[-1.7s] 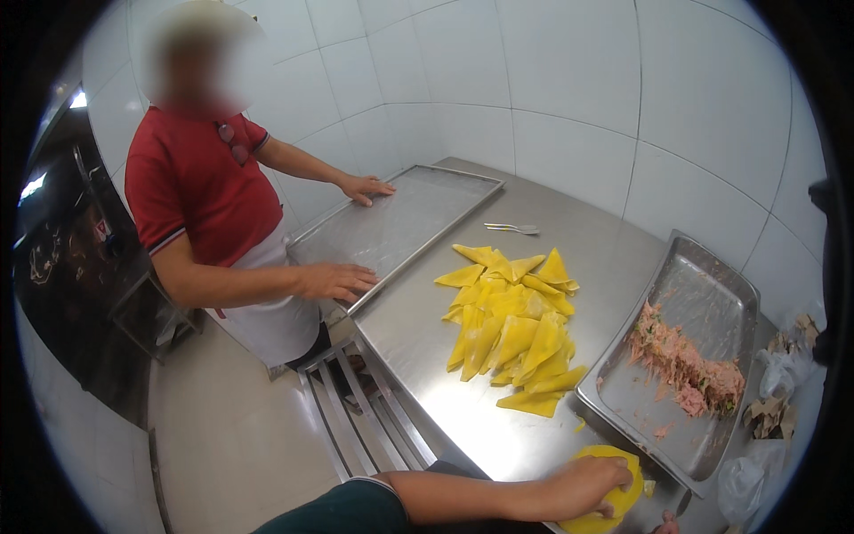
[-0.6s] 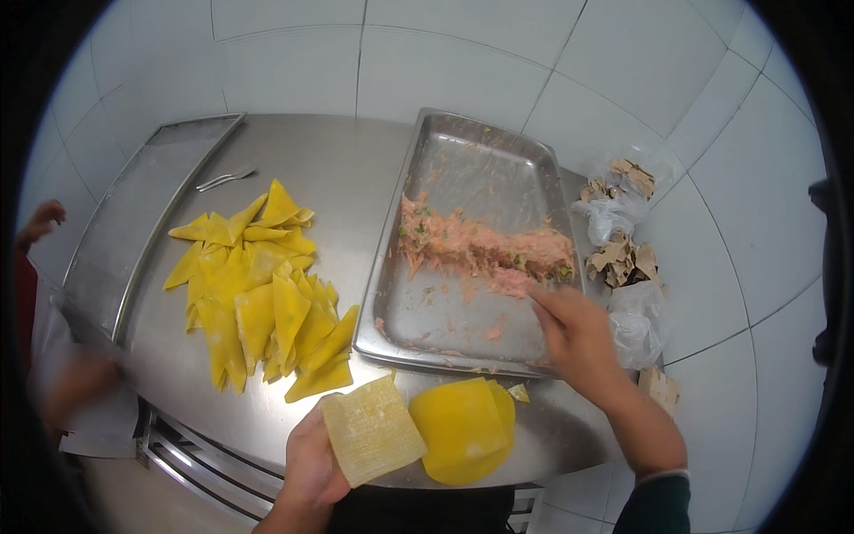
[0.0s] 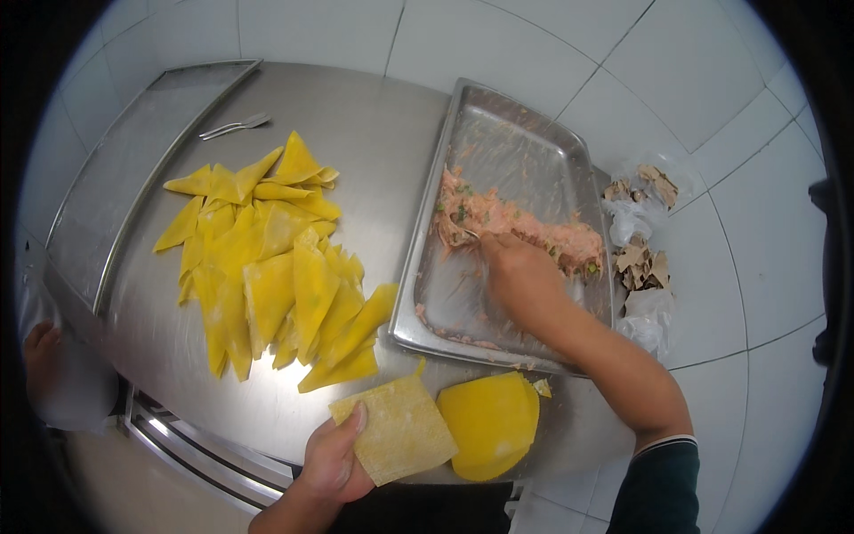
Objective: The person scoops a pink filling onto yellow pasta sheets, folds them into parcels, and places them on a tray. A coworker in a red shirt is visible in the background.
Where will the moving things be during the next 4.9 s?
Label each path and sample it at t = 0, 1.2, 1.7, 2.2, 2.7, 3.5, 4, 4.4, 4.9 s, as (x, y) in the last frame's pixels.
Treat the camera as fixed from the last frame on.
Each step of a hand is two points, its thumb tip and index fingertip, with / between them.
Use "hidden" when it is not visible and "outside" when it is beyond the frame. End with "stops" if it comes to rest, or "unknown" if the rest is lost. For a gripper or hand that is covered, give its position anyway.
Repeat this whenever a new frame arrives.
small metal spreader: (466, 232) (496, 341) (463, 444) (485, 464) (504, 494) (521, 495) (552, 270) (513, 236) (522, 296)
yellow pasta sheet: (398, 427) (390, 410) (408, 417) (374, 406) (400, 441) (433, 467) (173, 276) stops
left hand: (355, 406)/(393, 391) (364, 399)/(395, 378) (404, 421)/(443, 400) (392, 427)/(425, 393) (471, 483)/(480, 440) (476, 487)/(488, 474) (445, 442)/(451, 407) (502, 446)/(501, 422) (511, 436)/(510, 418)
right hand: (499, 265)/(487, 244) (521, 354)/(501, 341) (501, 472)/(490, 451) (508, 485)/(512, 468) (503, 479)/(522, 463) (517, 490)/(524, 467) (578, 300)/(570, 275) (538, 262)/(528, 239) (541, 307)/(532, 298)

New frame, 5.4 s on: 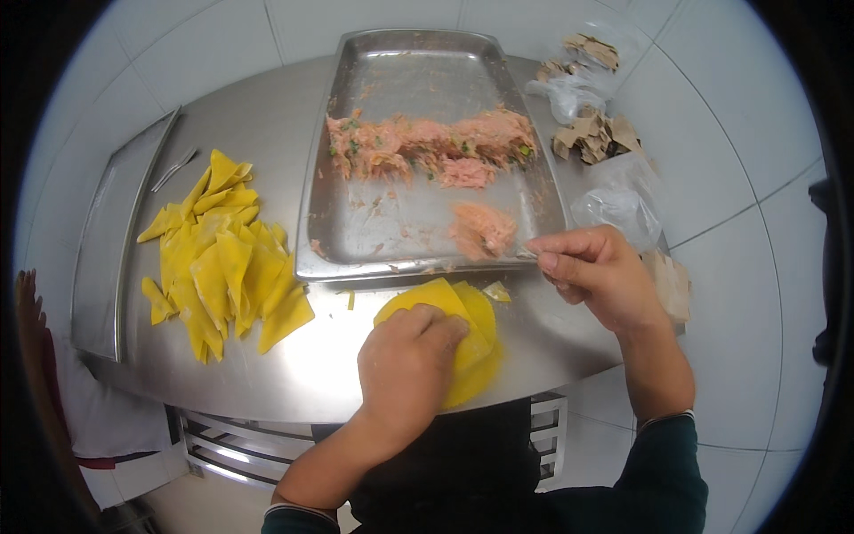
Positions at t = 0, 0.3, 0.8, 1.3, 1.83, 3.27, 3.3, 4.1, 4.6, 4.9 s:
small metal spreader: (518, 252) (551, 293) (428, 363) (410, 371) (415, 457) (517, 334) (522, 345) (547, 301) (540, 262) (519, 229)
yellow pasta sheet: (435, 327) (411, 340) (406, 366) (385, 356) (406, 369) (464, 382) (464, 385) hidden hidden hidden
left hand: (456, 335)/(455, 328) (394, 319)/(394, 305) (338, 350)/(388, 319) (313, 351)/(356, 313) (346, 351)/(391, 324) (429, 387)/(432, 376) (438, 393)/(441, 380) (465, 379)/(454, 338) (462, 353)/(454, 331) (472, 349)/(466, 327)
right hand: (540, 260)/(520, 249) (566, 308)/(548, 293) (489, 380)/(464, 364) (478, 388)/(447, 377) (438, 412)/(415, 404) (462, 394)/(458, 367) (462, 395)/(459, 369) (555, 327)/(539, 314) (561, 293)/(546, 271) (546, 256)/(532, 244)

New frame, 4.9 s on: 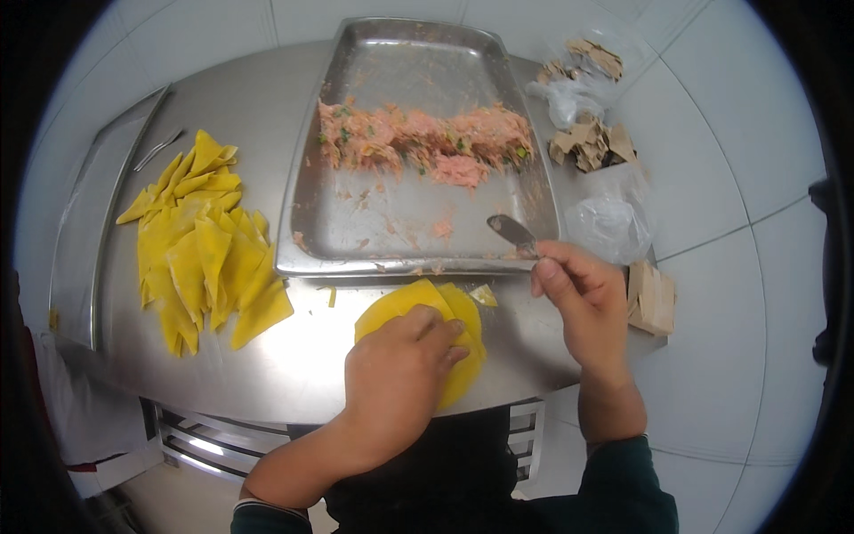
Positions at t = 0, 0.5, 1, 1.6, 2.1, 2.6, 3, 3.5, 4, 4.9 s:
small metal spreader: (514, 234) (383, 142) (427, 153) (450, 225) (413, 317) (389, 372) (384, 451) (446, 354) (474, 351) (519, 344)
yellow pasta sheet: (411, 326) (408, 330) (409, 327) (314, 379) (382, 343) (359, 353) (378, 361) (408, 385) (437, 386) (454, 378)
left hand: (457, 354)/(452, 331) (439, 361)/(446, 344) (444, 366)/(449, 346) (255, 353)/(295, 329) (308, 328)/(364, 301) (297, 349)/(357, 322) (308, 353)/(359, 324) (423, 411)/(413, 365) (401, 406)/(396, 380) (431, 401)/(434, 372)
right hand: (540, 263)/(525, 249) (429, 147)/(407, 136) (457, 166)/(447, 152) (479, 221)/(466, 215) (481, 339)/(443, 309) (464, 399)/(427, 378) (423, 429)/(401, 415) (439, 389)/(450, 359) (477, 404)/(485, 351) (463, 377)/(460, 366)

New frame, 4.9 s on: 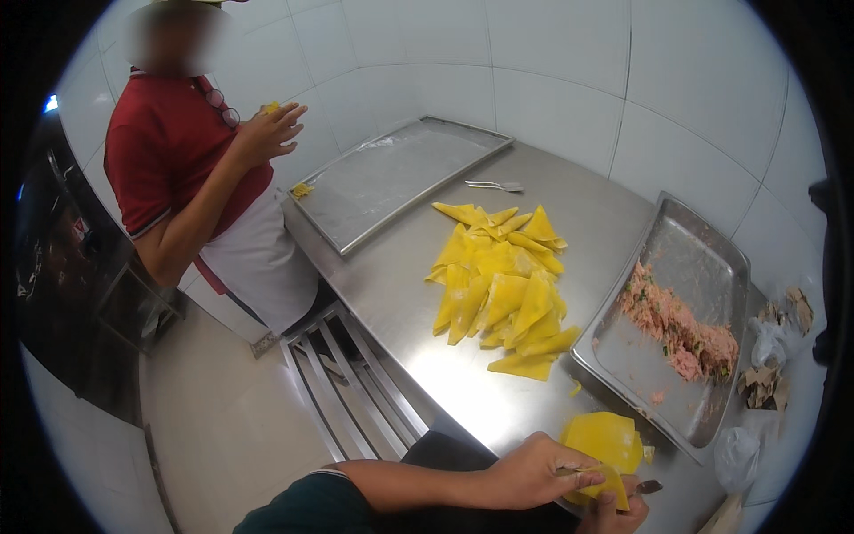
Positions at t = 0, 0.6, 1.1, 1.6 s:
small metal spreader: (649, 487) (663, 471) (713, 447) (650, 309)
left hand: (595, 482)/(604, 469) (584, 420)/(587, 385) (591, 485)/(605, 461) (608, 474)/(612, 463)
right hand: (606, 487)/(604, 482) (645, 495)/(646, 478) (705, 468)/(711, 449) (669, 331)/(664, 319)

